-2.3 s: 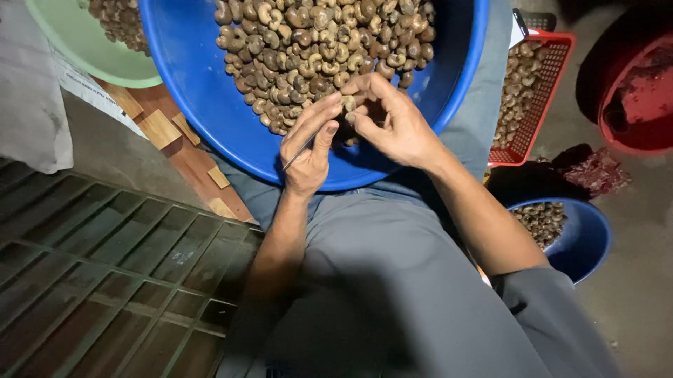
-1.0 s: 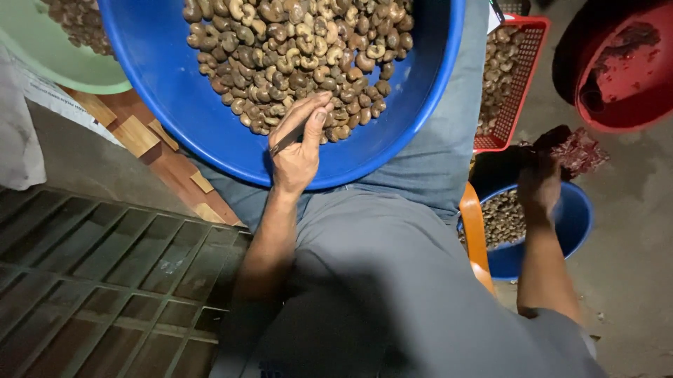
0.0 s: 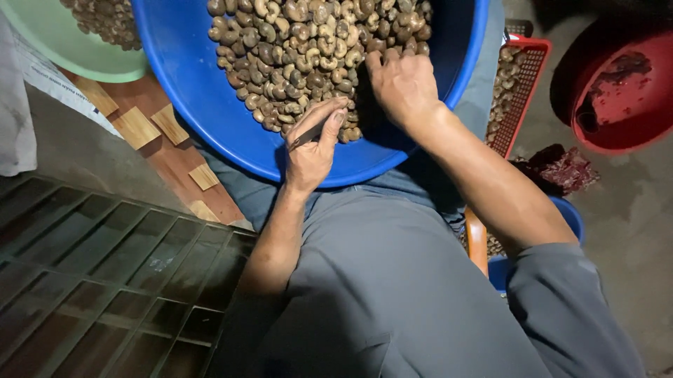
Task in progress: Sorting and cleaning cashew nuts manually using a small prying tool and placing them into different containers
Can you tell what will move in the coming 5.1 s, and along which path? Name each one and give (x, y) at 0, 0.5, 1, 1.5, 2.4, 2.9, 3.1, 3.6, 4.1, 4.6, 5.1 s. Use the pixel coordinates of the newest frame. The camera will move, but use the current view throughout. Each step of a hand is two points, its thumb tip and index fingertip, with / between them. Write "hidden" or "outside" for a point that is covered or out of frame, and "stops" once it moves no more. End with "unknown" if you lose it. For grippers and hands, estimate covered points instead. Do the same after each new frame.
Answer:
small dark metal prying blade: (308, 135) (308, 135) (309, 133) (298, 136) (295, 142) (293, 142) (293, 140) stops
left hand: (342, 116)/(345, 103) (341, 115)/(344, 102) (340, 116)/(345, 102) (328, 112)/(331, 97) (325, 112)/(333, 94) (325, 114)/(336, 99) (327, 116)/(338, 102) (325, 114)/(335, 99) (324, 113)/(335, 102) (319, 112)/(330, 100) (318, 110)/(331, 97)
right hand: (386, 70)/(386, 60) (386, 69)/(382, 43) (386, 69)/(388, 57) (363, 83)/(372, 59) (338, 110)/(335, 81) (341, 111)/(337, 80) (337, 111)/(338, 79) (336, 114)/(339, 84) (343, 115)/(341, 86) (341, 119)/(342, 89) (336, 119)/(345, 89)

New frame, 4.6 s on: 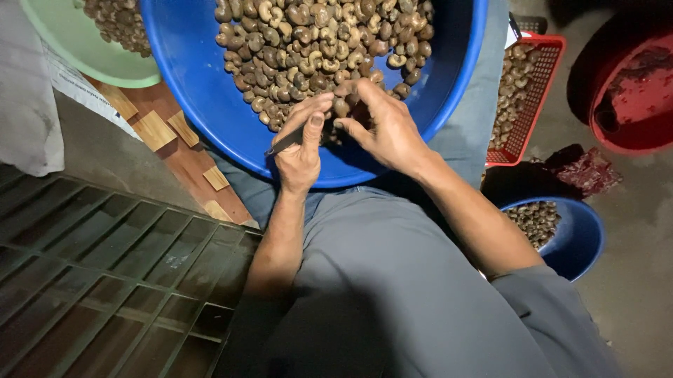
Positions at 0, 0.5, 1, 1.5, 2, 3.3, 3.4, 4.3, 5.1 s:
left hand: (317, 114)/(329, 102) (316, 112)/(329, 99) (323, 116)/(330, 101) (324, 120)/(333, 106) (320, 120)/(327, 103) (325, 122)/(331, 105) (331, 126)/(336, 110) (325, 120)/(331, 104) (321, 122)/(329, 105)
right hand: (341, 121)/(341, 90) (336, 120)/(345, 90) (338, 122)/(350, 95) (345, 109)/(351, 91) (346, 107)/(340, 81) (343, 114)/(341, 95) (341, 112)/(340, 94) (342, 115)/(343, 95) (347, 106)/(345, 96)

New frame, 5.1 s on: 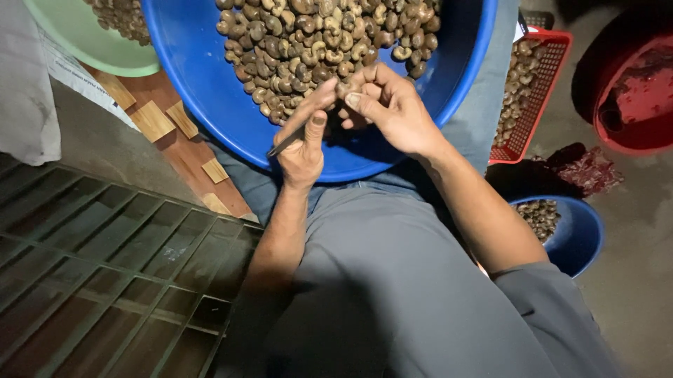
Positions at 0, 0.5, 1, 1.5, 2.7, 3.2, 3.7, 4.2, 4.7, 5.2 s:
small dark metal prying blade: (288, 140) (289, 139) (289, 139) (290, 139) (289, 133) (306, 122) (310, 117) (296, 124) (291, 124) (291, 121)
small handful of cashew nuts: (345, 90) (348, 89) (346, 88) (347, 88) (354, 95) (525, 90) hidden hidden hidden hidden
left hand: (327, 115)/(335, 97) (326, 115)/(333, 97) (329, 117)/(336, 101) (330, 117)/(338, 101) (320, 109)/(327, 92) (333, 107)/(345, 96) (336, 105)/(348, 96) (312, 113)/(328, 97) (307, 114)/(328, 102) (303, 110)/(326, 100)
right hand: (353, 99)/(351, 89) (354, 99)/(352, 78) (356, 99)/(347, 71) (353, 104)/(345, 72) (355, 108)/(351, 87) (505, 92)/(531, 68) (520, 222)/(527, 219) (504, 109)/(507, 92) (372, 44)/(367, 27) (364, 41)/(355, 20)

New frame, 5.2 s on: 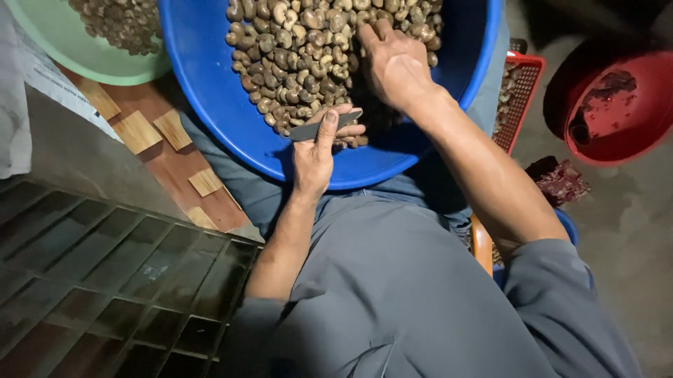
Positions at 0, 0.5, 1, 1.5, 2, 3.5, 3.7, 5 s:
small dark metal prying blade: (318, 127) (311, 124) (324, 129) (328, 129) (328, 124) (331, 141) (327, 140) (330, 131)
pale cashew nut: hidden hidden (368, 86) (377, 87) (378, 95) stops
left hand: (332, 117)/(350, 108) (324, 111)/(343, 101) (337, 111)/(353, 93) (359, 107)/(365, 93) (351, 103)/(365, 88) (362, 117)/(376, 95) (358, 116)/(374, 94) (355, 111)/(371, 94)
right hand: (377, 57)/(370, 37) (381, 67)/(382, 46) (379, 95)/(369, 79) (381, 97)/(375, 83) (373, 105)/(372, 88) (377, 102)/(378, 89) (376, 104)/(377, 94) (373, 109)/(374, 96)

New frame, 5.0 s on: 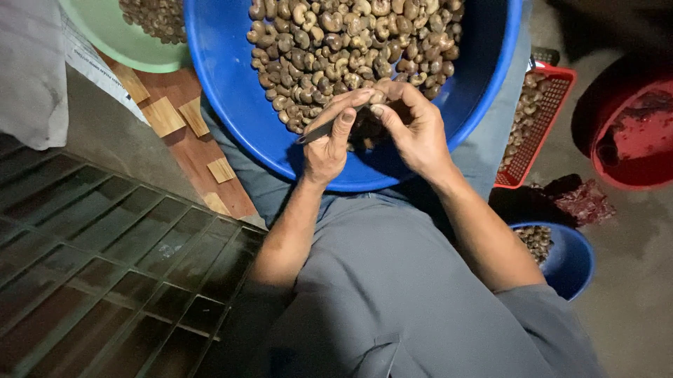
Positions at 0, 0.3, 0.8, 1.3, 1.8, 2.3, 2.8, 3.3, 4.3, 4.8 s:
small dark metal prying blade: (324, 128) (322, 130) (320, 130) (316, 133) (318, 133) (317, 137) (323, 122) (318, 125) (320, 119) (304, 125)
left hand: (350, 110)/(368, 94) (348, 113)/(368, 95) (350, 111)/(369, 93) (345, 112)/(364, 92) (347, 111)/(367, 93) (352, 113)/(368, 97) (345, 109)/(359, 90) (345, 113)/(352, 98) (342, 114)/(350, 99) (327, 116)/(340, 100)
right hand: (371, 109)/(372, 96) (372, 105)/(377, 86) (375, 107)/(384, 87) (375, 105)/(380, 85) (374, 105)/(377, 90) (395, 90)/(385, 92) (565, 149)/(562, 149) (547, 217)/(563, 208) (427, 29)/(420, 3) (387, 102)/(387, 78)

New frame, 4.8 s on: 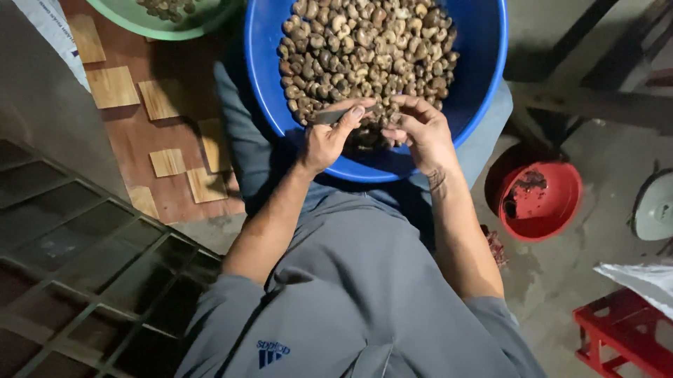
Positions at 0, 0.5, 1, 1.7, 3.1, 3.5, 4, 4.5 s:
small dark metal prying blade: (334, 116) (331, 123) (330, 129) (333, 128) (335, 130) (336, 133) (338, 128) (350, 125)
left hand: (361, 112)/(372, 102) (367, 118)/(376, 109) (368, 122)/(377, 117) (369, 117)/(380, 112) (371, 116)/(382, 107) (374, 121)/(384, 113) (373, 122)/(381, 115) (379, 120)/(385, 116)
right hand: (395, 119)/(397, 101) (379, 127)/(382, 106) (374, 126)/(379, 106) (377, 126)/(390, 113) (392, 118)/(378, 99) (392, 121)/(379, 101) (489, 144)/(481, 134) (443, 294)/(446, 292)

